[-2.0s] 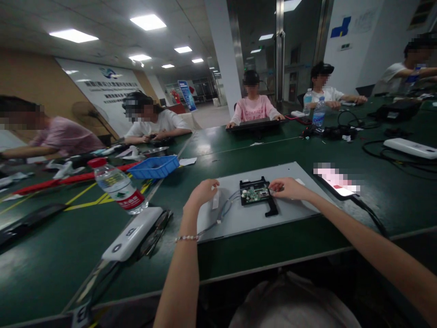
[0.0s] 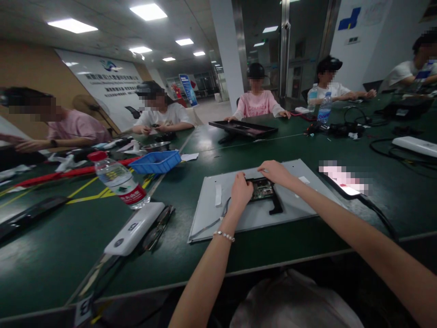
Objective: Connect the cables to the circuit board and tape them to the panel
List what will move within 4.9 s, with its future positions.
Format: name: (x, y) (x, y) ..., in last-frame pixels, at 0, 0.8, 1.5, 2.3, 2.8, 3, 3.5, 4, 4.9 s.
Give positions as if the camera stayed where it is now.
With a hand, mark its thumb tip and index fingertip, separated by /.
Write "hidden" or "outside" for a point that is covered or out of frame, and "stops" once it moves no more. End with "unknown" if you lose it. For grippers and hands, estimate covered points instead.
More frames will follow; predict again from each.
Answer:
right hand: (262, 172)/(258, 173) (278, 174)/(276, 174) (279, 173)/(276, 175) (281, 170)/(278, 170) (271, 172)/(267, 172) (259, 173)/(256, 174) (252, 178)/(249, 180) (252, 179)/(249, 180) (261, 173)/(256, 173)

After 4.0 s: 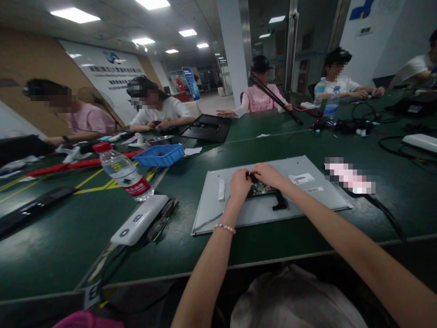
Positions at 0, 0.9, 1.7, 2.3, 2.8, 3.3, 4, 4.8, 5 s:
short white tape strip: (296, 179) hidden (295, 180) (294, 179) (284, 182) (282, 186) (281, 185) stops
left hand: (247, 177)/(250, 174) (247, 177)/(249, 174) (248, 176)/(249, 174) (253, 172)/(255, 168) (270, 182)/(279, 178) (275, 188)/(283, 188) (276, 188)/(281, 187) (256, 173)/(260, 170) (230, 175)/(235, 170)
right hand: (255, 174)/(252, 175) (264, 168)/(259, 169) (300, 178)/(296, 176) (294, 179)/(293, 178) (286, 182)/(282, 181) (283, 185)/(279, 184) (281, 183)/(278, 183) (282, 178)/(279, 180) (282, 177)/(279, 179)

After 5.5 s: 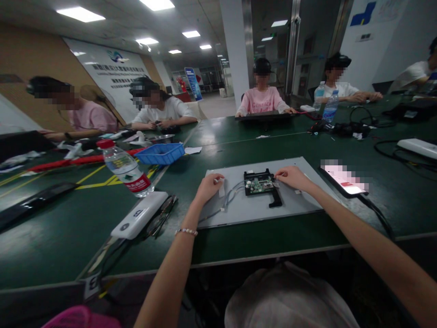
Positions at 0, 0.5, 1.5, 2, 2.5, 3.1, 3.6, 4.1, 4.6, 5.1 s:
long white tape strip: (222, 188) (231, 192) (232, 196) (230, 194) (230, 196) stops
left hand: (222, 182)/(224, 178) (226, 181)/(225, 182) (229, 191)/(232, 189) (225, 187)/(229, 185) (229, 192)/(232, 193) (232, 192)/(233, 193) (231, 192)/(233, 193) (232, 192)/(233, 193) (230, 193)/(230, 191) (231, 195)/(228, 190)
right hand: (277, 177)/(275, 178) (275, 174)/(271, 174) (269, 181)/(262, 181) (250, 210)/(238, 198) (247, 216)/(234, 205) (246, 215)/(236, 206) (246, 215)/(235, 202) (246, 216)/(236, 203) (247, 216)/(235, 208) (248, 216)/(239, 211)

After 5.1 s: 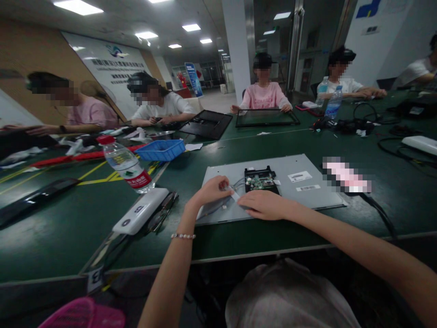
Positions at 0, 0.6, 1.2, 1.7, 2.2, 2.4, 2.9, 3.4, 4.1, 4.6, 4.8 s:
long white tape strip: (234, 194) (234, 194) (232, 190) (219, 186) stops
short white tape strip: (277, 182) (277, 182) (277, 181) (278, 181) (277, 181) (276, 181) (280, 177) (291, 176) (302, 170) stops
left hand: (232, 192)/(229, 187) (229, 186)/(227, 184) (224, 182)/(226, 184) (216, 180)/(221, 177) (216, 176)/(220, 171) (226, 172)/(231, 168) (252, 167)/(251, 170) (250, 164)/(252, 165) (260, 168)/(263, 167) stops
right hand: (248, 212)/(240, 208) (249, 212)/(240, 210) (258, 190)/(248, 185) (281, 178)/(277, 175) (279, 180)/(277, 180) (278, 182)/(276, 180) (282, 178)/(280, 178) (288, 170)/(286, 171) (271, 171)/(267, 168) stops

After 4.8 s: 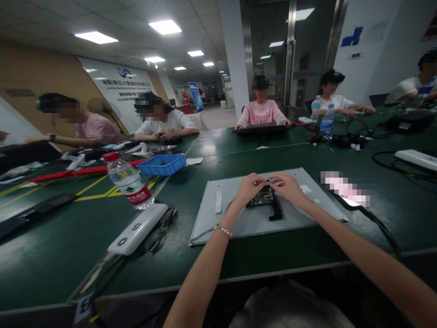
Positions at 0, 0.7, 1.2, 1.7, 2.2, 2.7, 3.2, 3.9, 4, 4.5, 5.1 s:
left hand: (264, 184)/(267, 184) (264, 185)/(267, 185) (257, 187)/(254, 180) (261, 195)/(255, 185) stops
right hand: (273, 185)/(269, 180) (273, 184)/(270, 184) (276, 183)/(270, 183) (271, 181)/(267, 181) (265, 184)/(262, 185) stops

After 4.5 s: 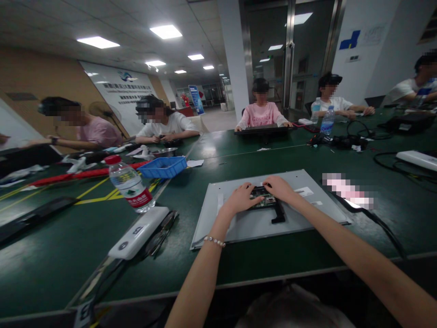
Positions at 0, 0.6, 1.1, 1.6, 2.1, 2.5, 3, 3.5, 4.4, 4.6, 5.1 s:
short white tape strip: (301, 190) (301, 190) (292, 194) (291, 194) (288, 194) (287, 192) (283, 198) (281, 197) hidden hidden hidden
left hand: (263, 198)/(257, 187) (263, 198)/(257, 187) (264, 198)/(257, 186) (263, 196)/(257, 185) (261, 195)/(257, 184) (261, 194)/(257, 184) (262, 191)/(263, 184) (277, 202)/(282, 201) (277, 204)/(281, 203) stops
right hand: (266, 186)/(263, 186) (266, 185)/(264, 185) (289, 187)/(286, 184) (289, 193)/(285, 190) (288, 193)/(284, 191) (289, 192)/(284, 190) (283, 196)/(280, 196) (282, 198)/(275, 193) (282, 198)/(276, 197) stops

